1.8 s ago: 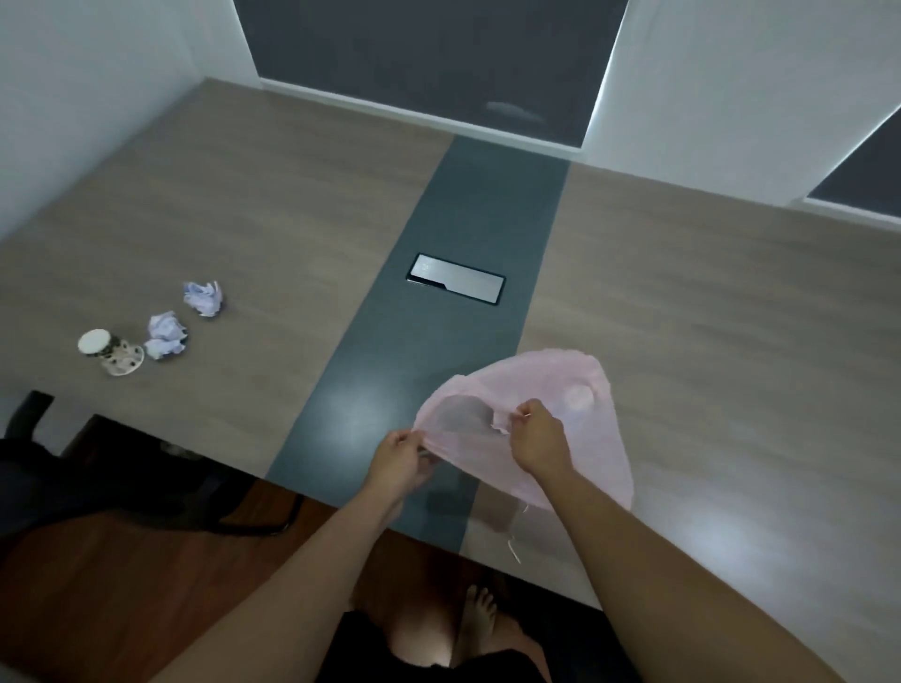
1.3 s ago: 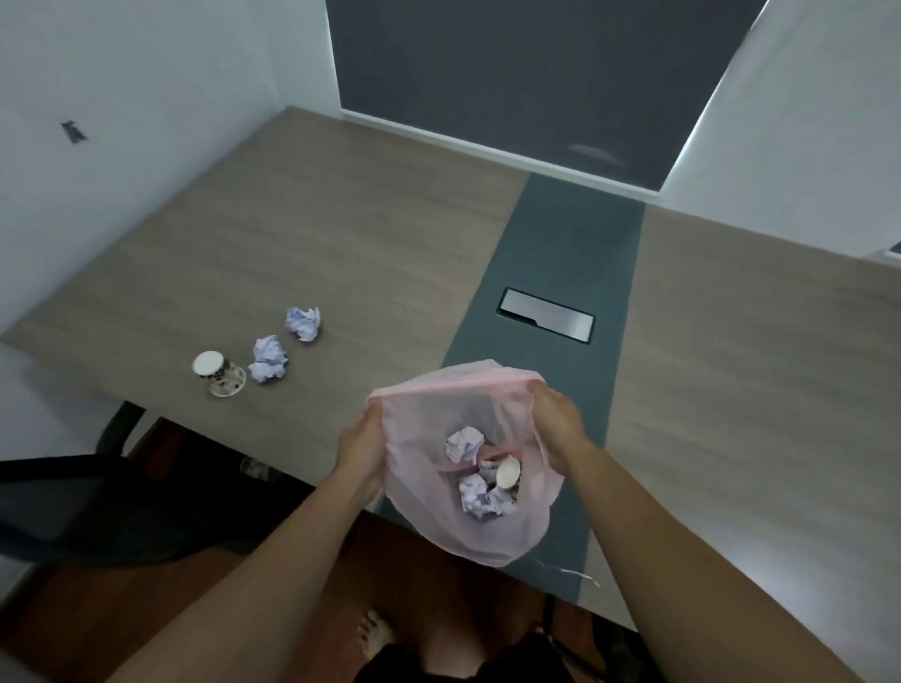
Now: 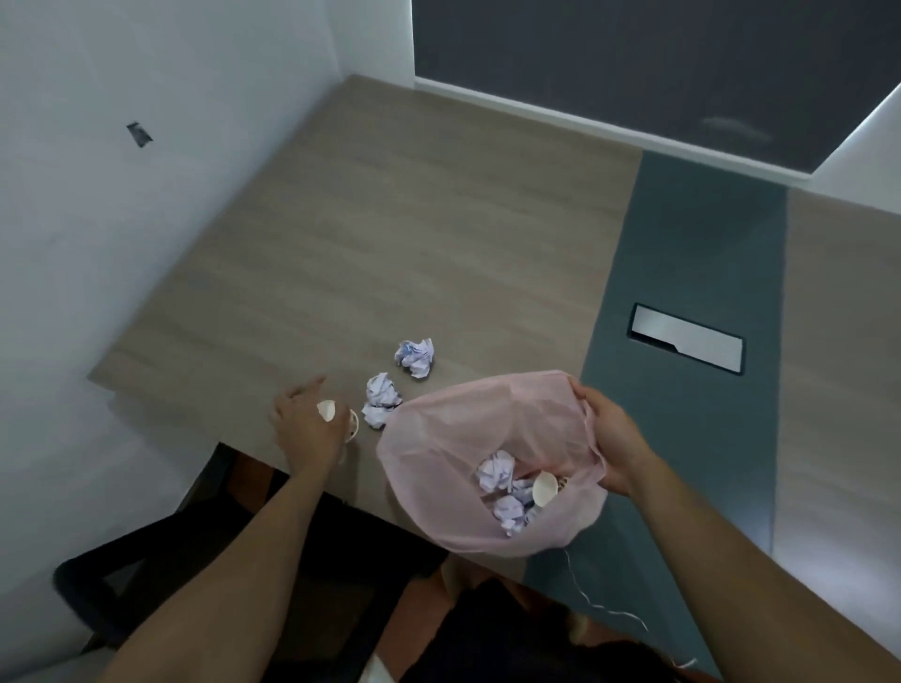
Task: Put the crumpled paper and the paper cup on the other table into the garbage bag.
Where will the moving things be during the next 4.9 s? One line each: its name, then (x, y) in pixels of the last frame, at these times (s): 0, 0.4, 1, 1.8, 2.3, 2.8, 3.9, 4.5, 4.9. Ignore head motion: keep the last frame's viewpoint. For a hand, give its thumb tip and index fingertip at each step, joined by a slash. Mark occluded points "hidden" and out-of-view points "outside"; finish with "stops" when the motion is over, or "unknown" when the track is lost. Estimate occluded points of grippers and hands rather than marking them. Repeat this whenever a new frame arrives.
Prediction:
pink plastic garbage bag: (490, 462) (475, 450) (481, 434) (497, 437) (495, 441) (489, 444) (495, 446) (489, 447) (491, 438)
patterned paper cup: (339, 420) (337, 404) (489, 460) (481, 458) stops
small crumpled paper scrap: (376, 415) (376, 415) (379, 429) (384, 448) (388, 463) (379, 448) (510, 433) stops
crumpled white paper ball: (381, 391) (381, 391) (381, 391) (381, 391) (381, 391) (381, 391) (381, 391) (382, 408) (421, 337)
left hand: (344, 409)/(324, 386) (338, 404)/(327, 396) (486, 465)/(482, 438) (398, 459)/(379, 434) (378, 461)/(369, 453) (386, 458)/(383, 469) (431, 371)/(435, 384) (385, 423)/(381, 409) (419, 332)/(425, 324)
right hand: (562, 384)/(536, 396) (532, 373)/(507, 384) (533, 370)/(512, 379) (574, 375)/(551, 383) (573, 384)/(549, 390) (564, 389)/(539, 396) (560, 391)/(538, 399) (563, 400)/(540, 406) (567, 383)/(545, 391)

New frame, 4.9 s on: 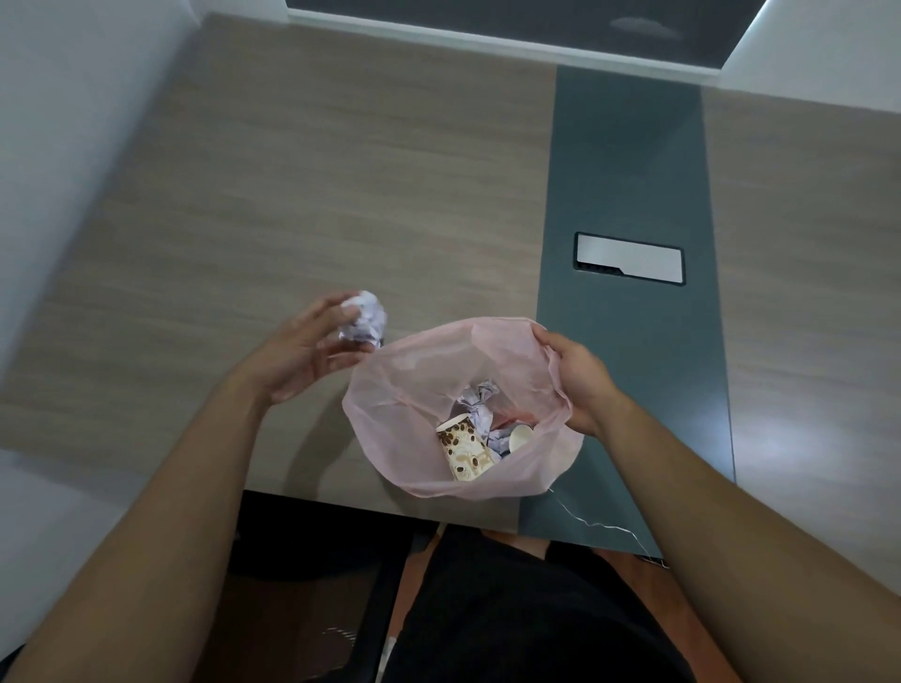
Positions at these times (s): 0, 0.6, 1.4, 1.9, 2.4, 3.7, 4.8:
pink plastic garbage bag: (462, 406) (470, 385) (464, 395) (464, 390) (453, 390) (310, 387) (271, 431)
crumpled white paper ball: (362, 315) (493, 396) (493, 396) hidden hidden hidden hidden
crumpled white paper ball: (366, 339) (358, 341) (349, 342) (471, 386) (329, 340) stops
black mesh office chair: (310, 591) (310, 591) (310, 591) (310, 591) (310, 591) (310, 591) (250, 623)
left hand: (359, 310)/(364, 300) (425, 310)/(428, 322) (345, 358)/(340, 354) (441, 386)/(448, 374) (396, 370)/(335, 339) (211, 415)/(182, 405) outside/(202, 651)
right hand: (529, 332)/(507, 344) (538, 307)/(514, 320) (544, 330)/(519, 340) (530, 321)/(504, 332) (511, 316)/(486, 326) (465, 366)/(448, 371) outside/(304, 644)

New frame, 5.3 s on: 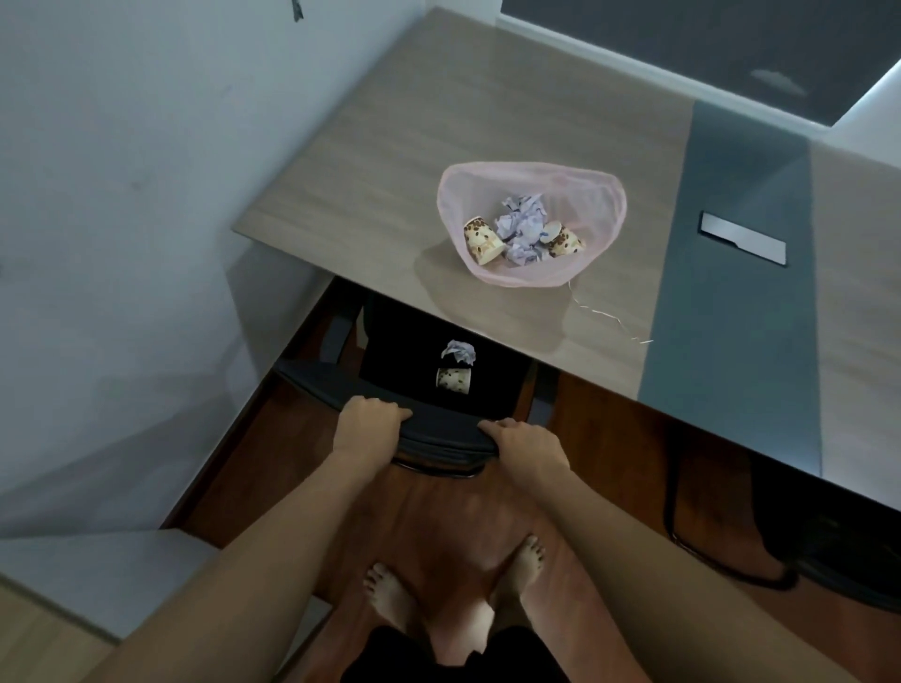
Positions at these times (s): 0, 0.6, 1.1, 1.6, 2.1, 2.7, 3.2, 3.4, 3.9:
pink plastic garbage bag: (529, 223) (529, 223) (529, 223) (529, 223) (529, 223) (504, 216) (392, 287) (364, 315) (353, 349)
black mesh office chair: (422, 401) (399, 449) (396, 453) (422, 469) stops
left hand: (389, 413)/(416, 395) (344, 493)/(380, 469) (343, 515)/(374, 482) (385, 455)/(377, 441) (468, 261)/(445, 278) (442, 228)/(448, 237) (317, 263)/(315, 283) (301, 292)/(297, 315) (286, 335)/(298, 354)
right hand: (505, 438)/(481, 411) (449, 548)/(432, 490) (442, 555)/(429, 494) (491, 412)/(495, 414) (574, 193)/(586, 156) (554, 198)/(562, 224) (447, 272)/(463, 297) (420, 298)/(425, 320) (408, 347)/(402, 357)

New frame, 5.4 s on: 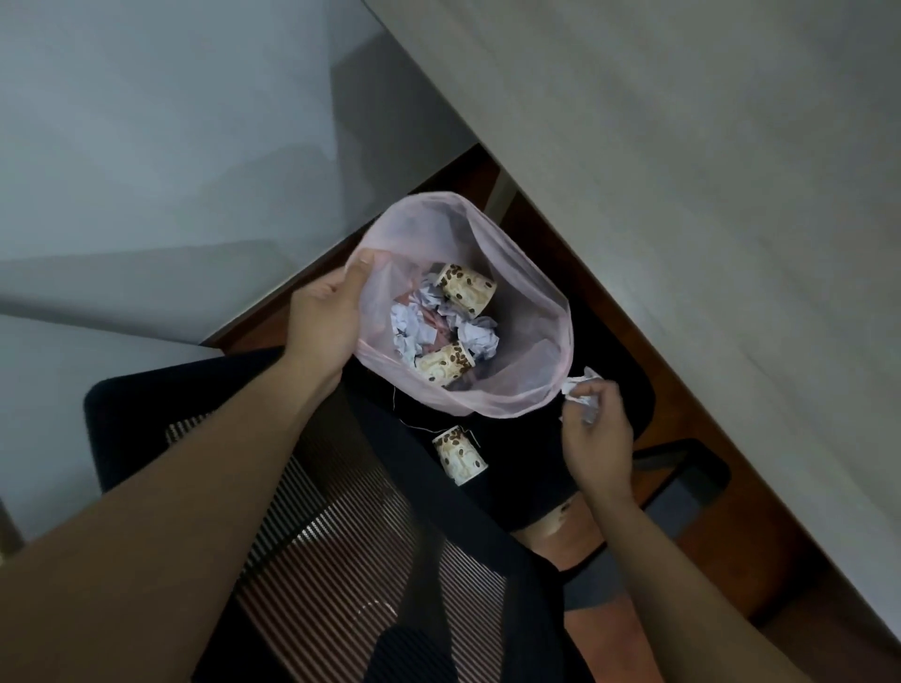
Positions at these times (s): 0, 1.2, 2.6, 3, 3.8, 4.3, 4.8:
pink plastic garbage bag: (460, 307) (474, 314) (467, 419) (402, 384) (652, 101) outside outside
crumpled white paper piece: (581, 391) (438, 334) hidden hidden hidden hidden hidden
patterned paper cup: (459, 455) (459, 455) (444, 385) outside stops
left hand: (367, 253)/(384, 278) (385, 271)/(396, 303) (319, 392)/(304, 488) unknown
right hand: (573, 405)/(574, 396) (495, 467)/(496, 475) (506, 438)/(484, 467) (582, 384)/(712, 340) outside unknown

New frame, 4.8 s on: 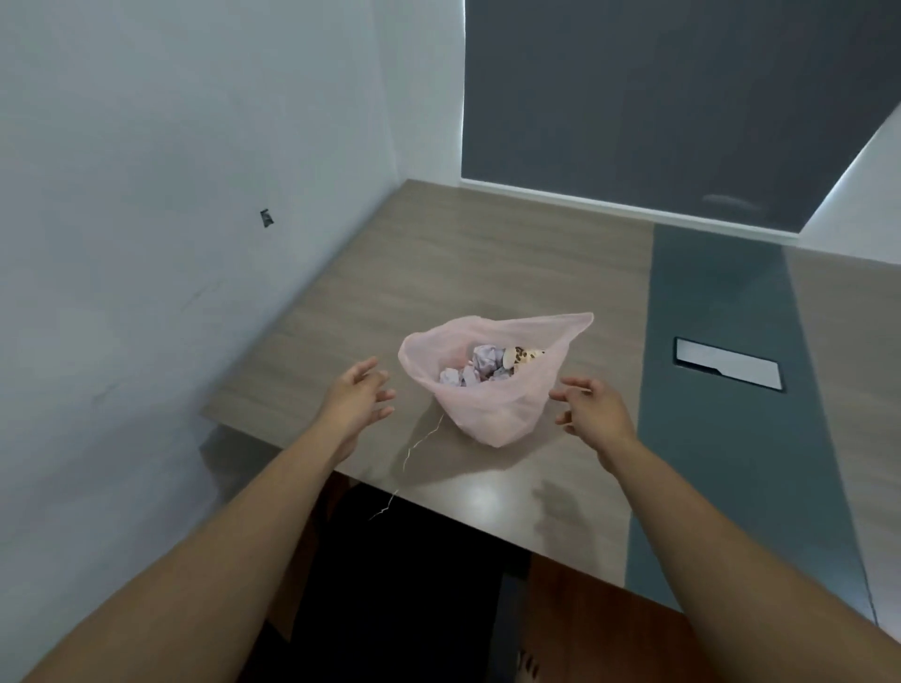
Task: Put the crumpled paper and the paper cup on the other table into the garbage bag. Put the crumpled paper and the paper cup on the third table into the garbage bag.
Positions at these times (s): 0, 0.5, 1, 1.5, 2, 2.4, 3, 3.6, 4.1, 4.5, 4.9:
pink plastic garbage bag: (490, 377) (490, 377) (490, 377) (490, 377) (490, 377) (490, 377) (490, 377) (490, 377) (488, 381) (486, 385) (427, 364)
black mesh office chair: (408, 606) (408, 606) (338, 681) outside (381, 616) (400, 579) (406, 549) stops
left hand: (382, 376)/(377, 363) (259, 589)/(280, 570) outside outside (281, 630)/(255, 656) (324, 564)/(304, 581) (347, 507)/(329, 520) (368, 437)/(365, 464) (439, 316)/(415, 318) (432, 347)/(426, 358) (321, 334)/(329, 365)
right hand: (571, 396)/(563, 387) (420, 632)/(424, 612) outside outside outside (431, 602)/(446, 633) (442, 539)/(455, 568) (461, 495)/(471, 529) (547, 328)/(579, 355) (550, 343)/(547, 349) (497, 303)/(494, 305)

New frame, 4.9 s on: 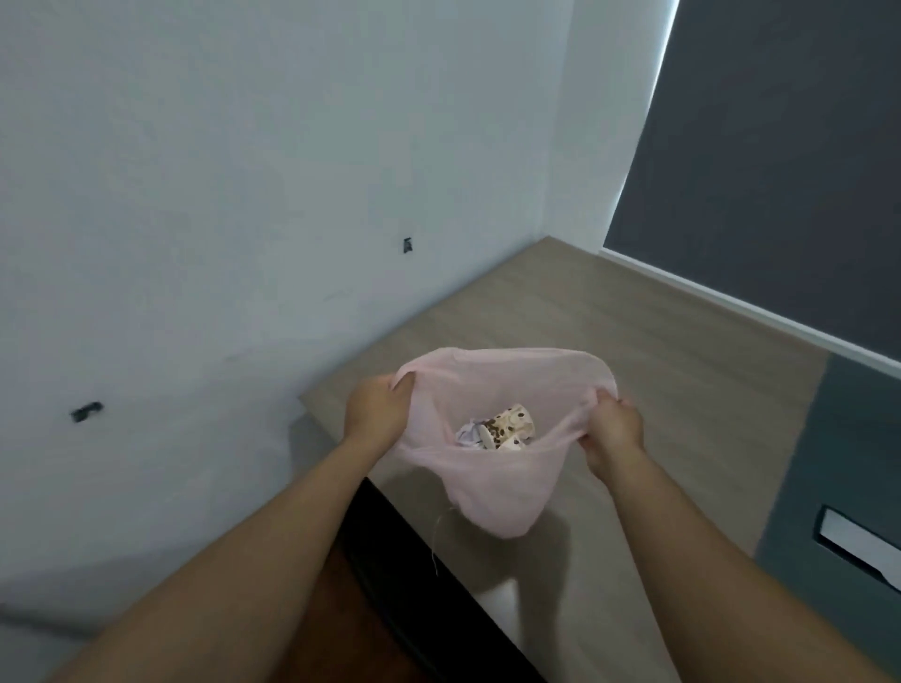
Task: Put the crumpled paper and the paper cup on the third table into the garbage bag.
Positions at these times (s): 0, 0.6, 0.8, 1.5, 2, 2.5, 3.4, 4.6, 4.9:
pink plastic garbage bag: (501, 430) (150, 494) outside outside outside outside outside outside outside
left hand: (408, 371)/(405, 402) outside outside unknown
right hand: (594, 394)/(591, 395) (265, 390)/(248, 413) (6, 524)/outside outside outside outside outside outside outside

